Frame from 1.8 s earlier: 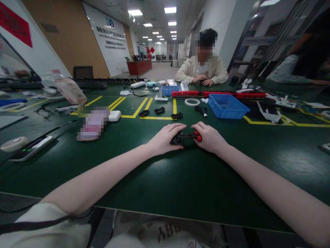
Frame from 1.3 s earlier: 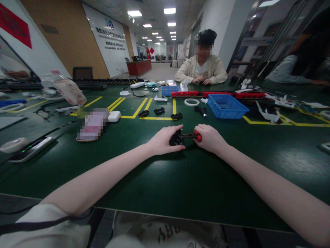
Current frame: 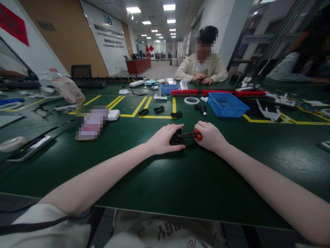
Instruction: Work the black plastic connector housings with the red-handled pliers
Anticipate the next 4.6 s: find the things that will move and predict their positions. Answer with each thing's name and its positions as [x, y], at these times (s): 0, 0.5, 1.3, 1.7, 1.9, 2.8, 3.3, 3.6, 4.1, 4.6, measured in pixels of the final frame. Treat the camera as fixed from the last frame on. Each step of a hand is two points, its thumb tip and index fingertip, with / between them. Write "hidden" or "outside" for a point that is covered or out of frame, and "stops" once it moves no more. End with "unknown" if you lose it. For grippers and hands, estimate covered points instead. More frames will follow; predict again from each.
left hand: [184, 148]/[186, 127] [185, 147]/[184, 126] [184, 145]/[183, 128] [184, 148]/[184, 128] [183, 148]/[185, 125] [184, 147]/[182, 129] [183, 148]/[181, 132] [182, 149]/[186, 128] stops

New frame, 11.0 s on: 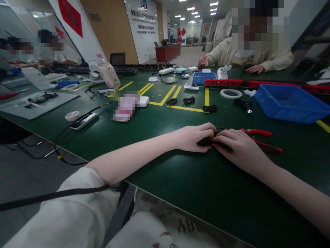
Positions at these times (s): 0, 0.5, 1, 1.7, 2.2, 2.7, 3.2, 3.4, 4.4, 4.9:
black plastic connector housing: [207, 141] [211, 140] [213, 141] [207, 135] [207, 138] [208, 138] [206, 136] [205, 135] stops
left hand: [209, 148]/[212, 142] [210, 146]/[212, 142] [209, 145]/[211, 141] [210, 138]/[211, 138] [209, 145]/[213, 139] [212, 144]/[213, 141] [214, 142]/[212, 141] [212, 141]/[212, 141] [210, 145]/[212, 142] [208, 142]/[211, 141]
right hand: [215, 145]/[213, 143] [213, 141]/[215, 144] [214, 142]/[214, 143] [215, 137]/[214, 137] [218, 140]/[217, 140] [217, 140]/[217, 141] [214, 138]/[217, 141] [213, 136]/[216, 140] [214, 140]/[213, 141] [214, 140]/[213, 141]

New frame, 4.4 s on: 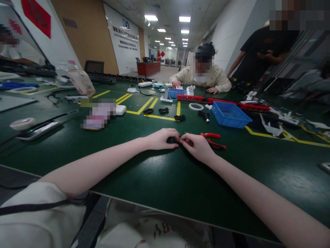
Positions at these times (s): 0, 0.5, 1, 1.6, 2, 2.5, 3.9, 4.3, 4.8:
red-handled pliers: [207, 137] [207, 137] [196, 138] [197, 139] stops
left hand: [178, 147]/[179, 144] [177, 144]/[179, 143] [177, 146]/[178, 143] [177, 144]/[178, 143] [177, 143]/[178, 142] [177, 145]/[181, 134] [178, 145]/[181, 138] [177, 147]/[182, 135] [174, 150]/[178, 142]
right hand: [182, 142]/[181, 143] [182, 142]/[181, 144] [191, 141]/[191, 135] [194, 142]/[197, 139] [192, 143]/[196, 140] [191, 144]/[196, 141] [192, 143]/[199, 141] [195, 141]/[200, 138] [194, 144]/[198, 140]

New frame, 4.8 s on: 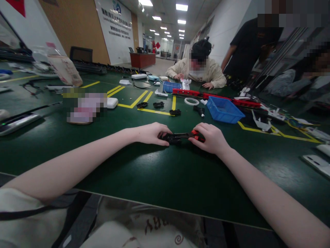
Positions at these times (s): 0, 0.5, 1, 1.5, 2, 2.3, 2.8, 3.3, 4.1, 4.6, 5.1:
red-handled pliers: [194, 135] [195, 137] [195, 140] [194, 141] stops
left hand: [169, 145]/[173, 137] [171, 144]/[167, 140] [173, 147]/[167, 140] [171, 147]/[169, 140] [173, 150]/[168, 140] [173, 149]/[169, 141] [174, 148]/[168, 140] [175, 148]/[168, 141] [174, 148]/[171, 140] [175, 150]/[168, 143] [175, 151]/[168, 142]
right hand: [189, 139]/[193, 135] [191, 140]/[193, 137] [189, 144]/[192, 139] [187, 145]/[192, 140] [186, 147]/[192, 143] [187, 147]/[192, 142] stops

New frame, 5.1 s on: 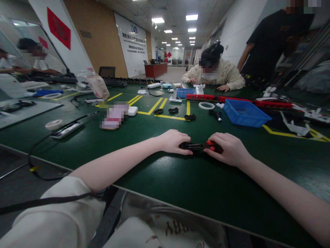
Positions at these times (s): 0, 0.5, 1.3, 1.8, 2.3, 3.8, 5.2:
red-handled pliers: [210, 146] [220, 136] [218, 143] [221, 144] [221, 145] [214, 151] [215, 150]
left hand: [192, 155]/[184, 146] [186, 157]/[179, 146] [186, 161]/[197, 143] [183, 161]/[193, 139] [187, 161]/[194, 141] [187, 159]/[194, 141] [188, 157]/[194, 140]
right hand: [206, 149]/[209, 145] [212, 140]/[219, 137] [212, 148]/[213, 134] [224, 154]/[226, 143] [225, 156]/[226, 141] [219, 162]/[220, 152] [221, 156]/[222, 144]

